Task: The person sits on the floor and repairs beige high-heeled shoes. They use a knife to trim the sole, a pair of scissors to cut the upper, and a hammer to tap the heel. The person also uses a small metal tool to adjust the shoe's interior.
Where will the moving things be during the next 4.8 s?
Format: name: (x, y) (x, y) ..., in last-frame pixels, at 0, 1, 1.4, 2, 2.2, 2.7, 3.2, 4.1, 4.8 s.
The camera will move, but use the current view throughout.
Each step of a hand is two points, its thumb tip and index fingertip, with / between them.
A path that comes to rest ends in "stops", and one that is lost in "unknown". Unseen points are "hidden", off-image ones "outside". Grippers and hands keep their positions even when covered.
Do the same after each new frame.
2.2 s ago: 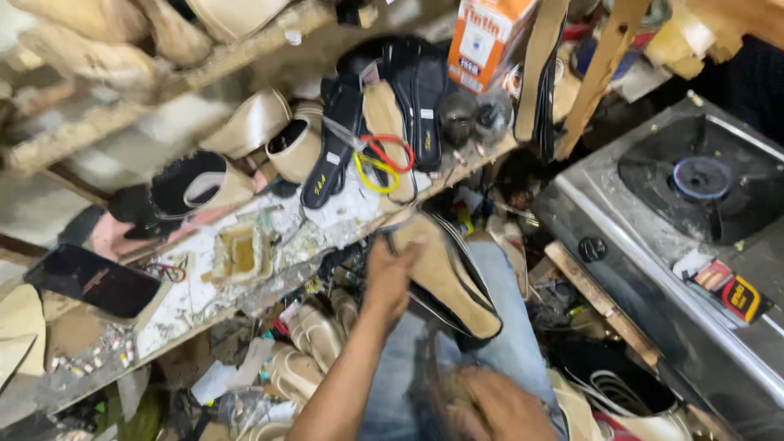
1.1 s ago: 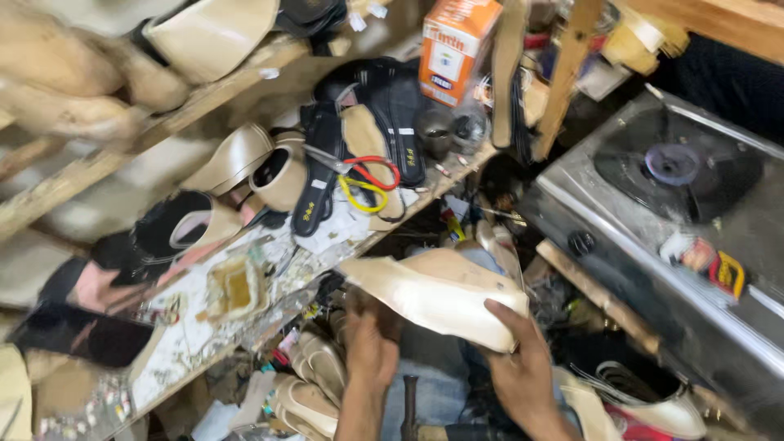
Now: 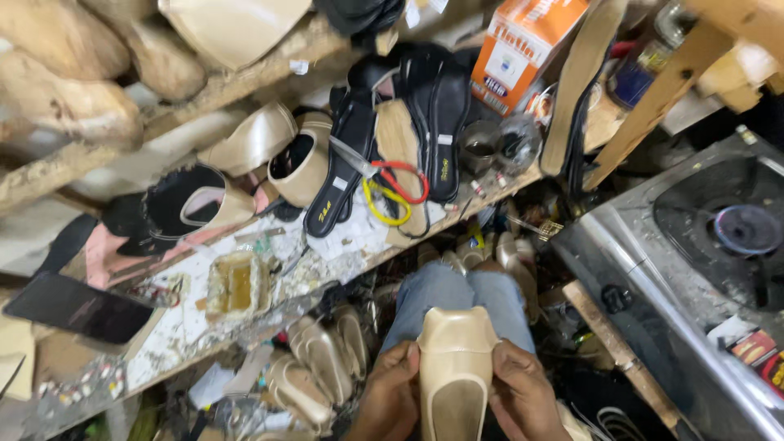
beige shoe on a wooden last: (456, 374) (422, 341) (418, 322) (417, 302) (409, 318) (397, 329) (402, 324) (431, 295) (422, 296)
metal lasting pincers: hidden hidden (497, 423) (425, 299) (417, 303) (424, 309) (430, 322) (436, 335) (414, 335)
left hand: (414, 350)/(434, 348) (433, 360)/(429, 296) (411, 324)/(395, 281) (414, 334)/(407, 283) (404, 323)/(396, 277) (407, 284)/(404, 263) (409, 305)/(401, 263) (403, 351)/(396, 311) (392, 339)/(387, 302)
right hand: (508, 354)/(484, 339) (467, 365)/(449, 336) (495, 423)/(502, 396) (458, 325)/(460, 320) (447, 319)/(438, 309) (449, 312)/(439, 299) (435, 319)/(443, 314) (441, 355)/(457, 357) (436, 353)/(432, 338)

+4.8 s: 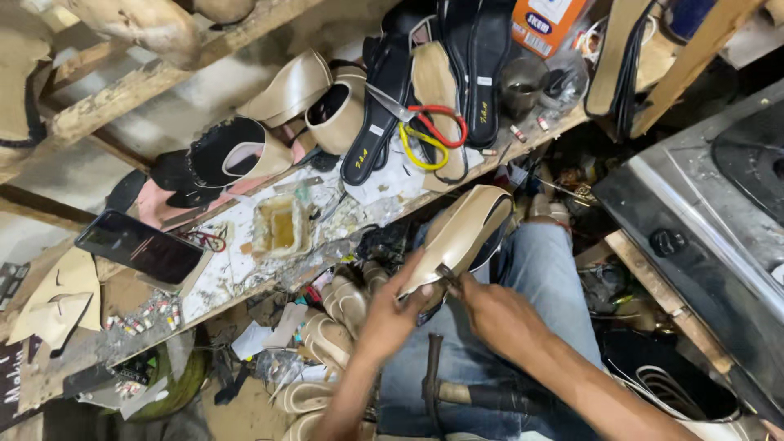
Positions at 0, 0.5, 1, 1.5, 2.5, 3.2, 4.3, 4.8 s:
beige shoe on a wooden last: (458, 243) (465, 238) (463, 255) (496, 280) (474, 253) (454, 260) (479, 269) (499, 246)
metal lasting pincers: (451, 281) (473, 286) (493, 374) stops
left hand: (429, 284)/(423, 249) (437, 274)/(425, 239) (430, 300)/(425, 259) (470, 314)/(467, 258) (449, 261)/(442, 218) (462, 262)/(431, 194) (503, 288)/(473, 215) (490, 272)/(425, 192)
right hand: (471, 301)/(467, 288) (490, 315)/(493, 301) (500, 320)/(521, 276) (512, 301)/(510, 247) (494, 220)/(489, 175) (475, 254)/(477, 243) (494, 287)/(464, 237) (529, 283)/(515, 240)

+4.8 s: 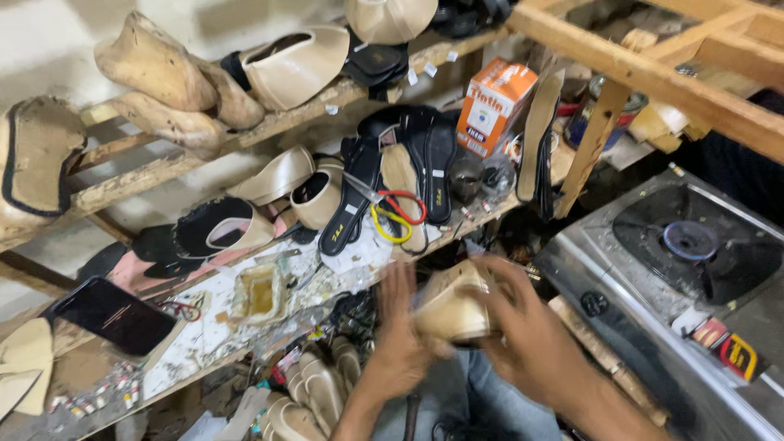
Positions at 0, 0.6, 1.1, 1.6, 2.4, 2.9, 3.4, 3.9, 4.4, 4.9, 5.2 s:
beige shoe on a wooden last: (456, 306) (469, 330) (687, 315) (750, 292) (507, 323) (490, 347) (500, 365) (499, 364) (495, 361) (486, 364) (494, 365)
metal lasting pincers: (459, 431) hidden hidden hidden hidden hidden (519, 289) (505, 288) (517, 321) (500, 335) (525, 325)
left hand: (449, 330)/(392, 260) (420, 303)/(445, 295) (442, 296)/(452, 289) (452, 306)/(468, 302) (499, 282)/(491, 260) (477, 302)/(480, 289) (499, 301)/(506, 283) (498, 302)/(499, 297) (488, 302)/(503, 296) (482, 319)/(490, 308) (496, 323)/(497, 309)
right hand: (484, 339)/(468, 300) (472, 390)/(499, 342) (708, 353)/(719, 358) outside (539, 387)/(532, 356) (483, 436)/(468, 416) (520, 314)/(533, 288) (534, 302)/(522, 281) (542, 339)/(542, 323) (524, 351)/(520, 337) (556, 345)/(554, 335)

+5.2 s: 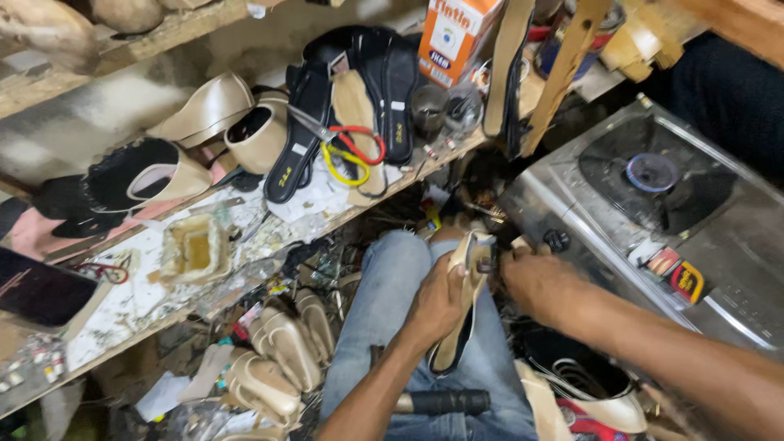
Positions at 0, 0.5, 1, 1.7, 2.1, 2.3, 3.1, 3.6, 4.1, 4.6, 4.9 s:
beige shoe on a wooden last: (458, 306) (450, 307) (459, 315) (454, 312) (445, 312) (454, 316) (440, 316) (433, 274) (430, 286) (355, 250) (381, 245)
metal lasting pincers: (489, 266) (466, 263) (473, 257) (474, 256) (468, 267) (477, 260) (473, 301) (495, 260) (491, 275) (471, 260) (415, 246)
left hand: (460, 266)/(461, 251) (445, 257)/(458, 245) (464, 265)/(465, 249) (460, 258)/(462, 247) (454, 252)/(470, 250) (462, 261)/(471, 250) (447, 260)/(446, 254) (447, 266)/(441, 234) (449, 288)/(435, 256) (336, 218)/(341, 197) (382, 239)/(381, 206)
right hand: (519, 283)/(516, 274) (491, 281)/(487, 270) (507, 287)/(503, 283) (500, 283)/(497, 282) (493, 289)/(493, 276) (494, 290)/(501, 289) (472, 320)/(467, 319) (466, 265)/(454, 268) (460, 276)/(461, 287) (441, 278)/(462, 227) (412, 272)/(422, 266)

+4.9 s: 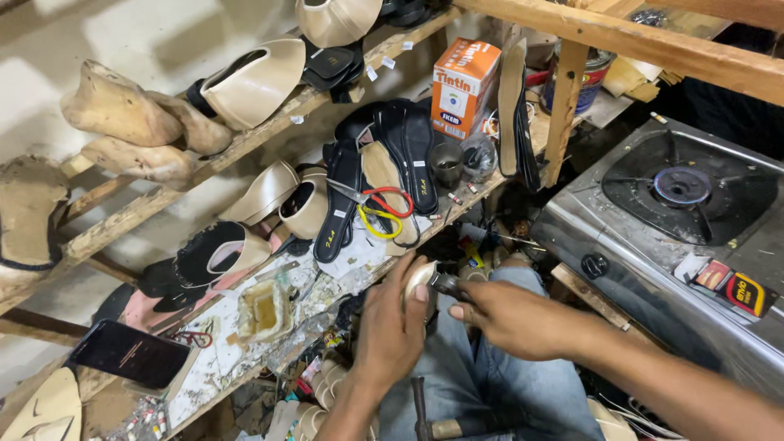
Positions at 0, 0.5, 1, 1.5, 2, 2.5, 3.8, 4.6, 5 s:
beige shoe on a wooden last: (418, 290) (453, 296) (451, 295) (424, 307) (429, 305) (430, 295) (422, 310) (436, 298) (440, 294)
metal lasting pincers: (451, 288) (475, 286) (467, 286) (440, 281) (441, 284) (448, 298) (423, 333) (428, 347) (427, 348)
left hand: (418, 285)/(414, 256) (451, 298)/(452, 270) (450, 300)/(450, 269) (421, 276)/(436, 267) (423, 279)/(437, 261) (433, 288)/(436, 267) (407, 316)/(413, 308) (409, 334)/(407, 309) (406, 331)/(406, 308)
right hand: (451, 313)/(460, 306) (518, 334)/(528, 329) (512, 327)/(523, 326) (482, 308)/(474, 290) (467, 314)/(469, 306) (465, 330)/(478, 339) (439, 353)/(443, 347) (452, 366)/(443, 352) (450, 365)/(443, 353)

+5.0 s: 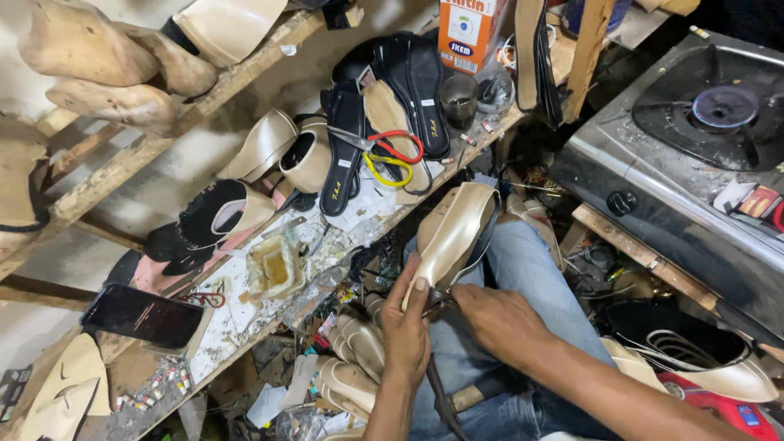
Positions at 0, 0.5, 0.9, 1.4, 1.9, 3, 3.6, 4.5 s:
beige shoe on a wooden last: (456, 243) (453, 240) (458, 243) (453, 257) (498, 269) (506, 280) stops
hammer with black-wrapped handle: (475, 393) (475, 393) (475, 393) (475, 393) hidden (592, 263) (591, 292) (545, 228)
metal lasting pincers: (443, 298) (464, 304) (441, 296) (386, 146) (379, 138) stops
left hand: (422, 281)/(420, 258) (431, 284)/(425, 261) (423, 274)/(419, 253) (439, 274)/(417, 237) (515, 235)/(499, 209) (486, 224)/(492, 230) (482, 230)/(486, 234) (478, 233)/(486, 230)
right hand: (468, 312)/(461, 301) (448, 303)/(453, 326) (456, 308)/(453, 299) (391, 163)/(394, 129) (473, 354)/(470, 344) (589, 270)/(562, 287) (567, 280)/(548, 304) (559, 246)/(558, 259)

